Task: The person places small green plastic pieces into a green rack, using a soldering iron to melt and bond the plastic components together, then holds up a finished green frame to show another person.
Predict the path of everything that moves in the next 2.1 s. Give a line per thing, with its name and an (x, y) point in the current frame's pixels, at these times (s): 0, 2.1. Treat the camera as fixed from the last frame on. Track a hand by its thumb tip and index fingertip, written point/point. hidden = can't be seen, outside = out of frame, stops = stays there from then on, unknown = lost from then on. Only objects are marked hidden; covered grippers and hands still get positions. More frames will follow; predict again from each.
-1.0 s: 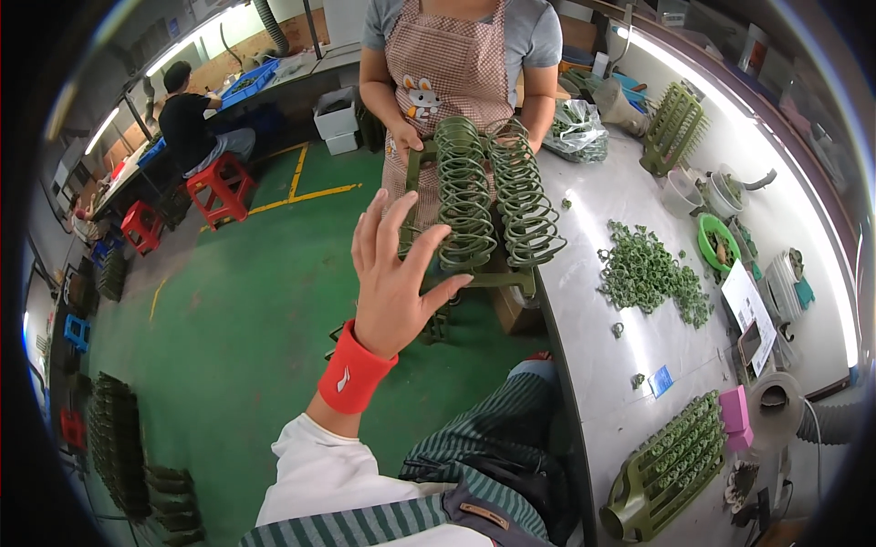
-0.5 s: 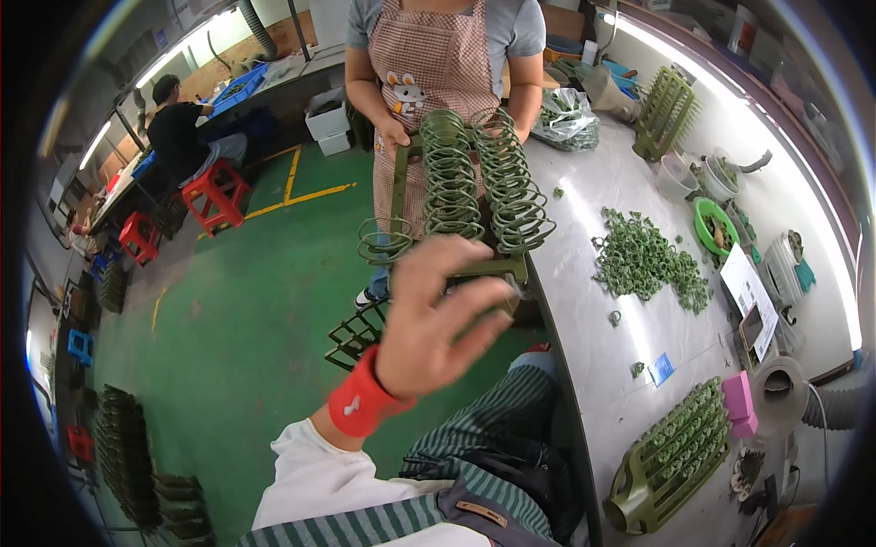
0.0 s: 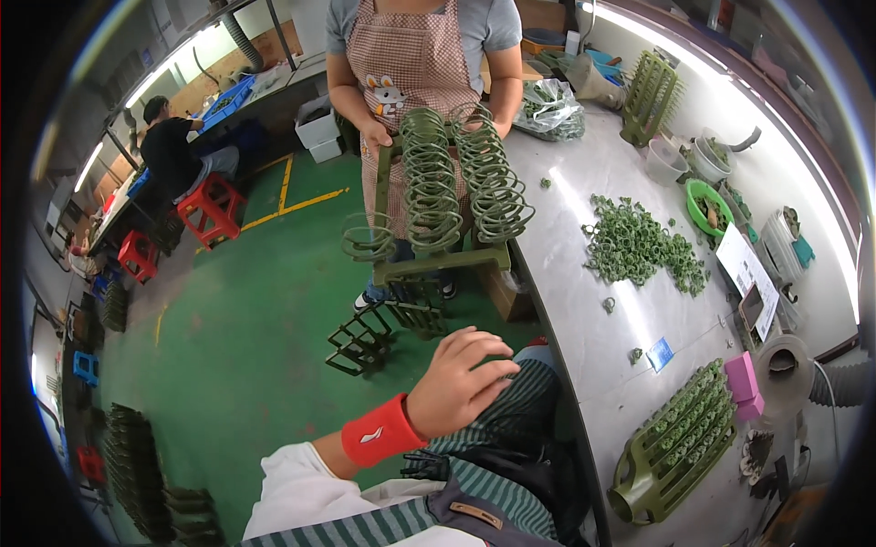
left hand: (504, 387)/(517, 373) (447, 326)/(458, 315)

